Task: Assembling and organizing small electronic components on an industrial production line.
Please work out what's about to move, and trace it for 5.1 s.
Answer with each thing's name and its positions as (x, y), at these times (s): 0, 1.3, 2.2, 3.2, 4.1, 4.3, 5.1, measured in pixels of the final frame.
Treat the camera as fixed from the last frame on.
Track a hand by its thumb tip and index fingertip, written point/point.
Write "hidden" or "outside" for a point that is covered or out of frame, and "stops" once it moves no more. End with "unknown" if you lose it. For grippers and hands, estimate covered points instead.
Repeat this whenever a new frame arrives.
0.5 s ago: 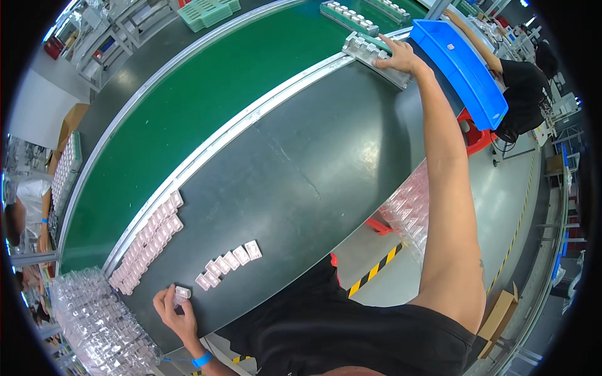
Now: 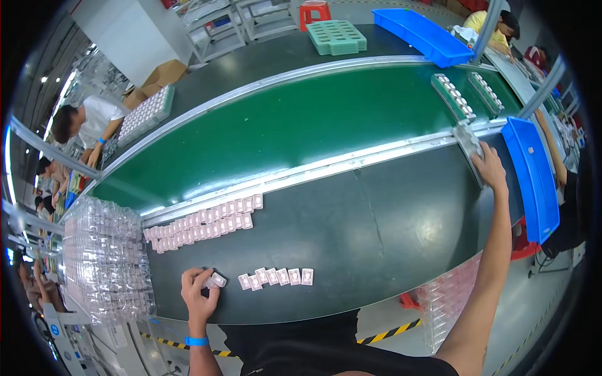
long grey fixture tray: (470, 152) (488, 172) stops
small pink plastic housing: (219, 279) (238, 265) (247, 269) (242, 272) stops
small pink plastic housing: (209, 282) hidden hidden hidden (225, 269) (222, 271) (226, 275)
small pink plastic housing: (294, 276) hidden (301, 277) (307, 270) (304, 267) (301, 265) hidden
left hand: (213, 286)/(209, 273) (241, 279)/(231, 264) (244, 285)/(231, 263) (239, 285)/(233, 265) (234, 281)/(237, 264) (236, 283)/(234, 262) (230, 281)/(225, 265)
right hand: (474, 156)/(479, 141) (290, 284)/(285, 251) (298, 286)/(284, 250) (316, 284)/(317, 259) (300, 280)/(298, 258) (297, 282)/(296, 255) (267, 285)/(263, 261)

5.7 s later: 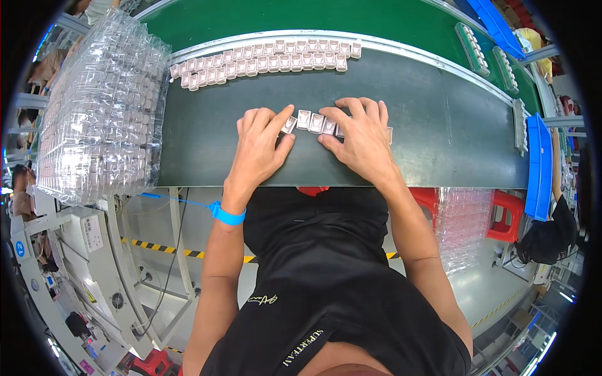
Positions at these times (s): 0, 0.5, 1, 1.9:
left hand: (289, 136)/(292, 108) (299, 134)/(304, 111) (308, 142)/(306, 105) (328, 127)/(328, 116)
right hand: (325, 137)/(326, 112) (350, 143)/(357, 107) (346, 145)/(355, 111) (356, 135)/(354, 112)

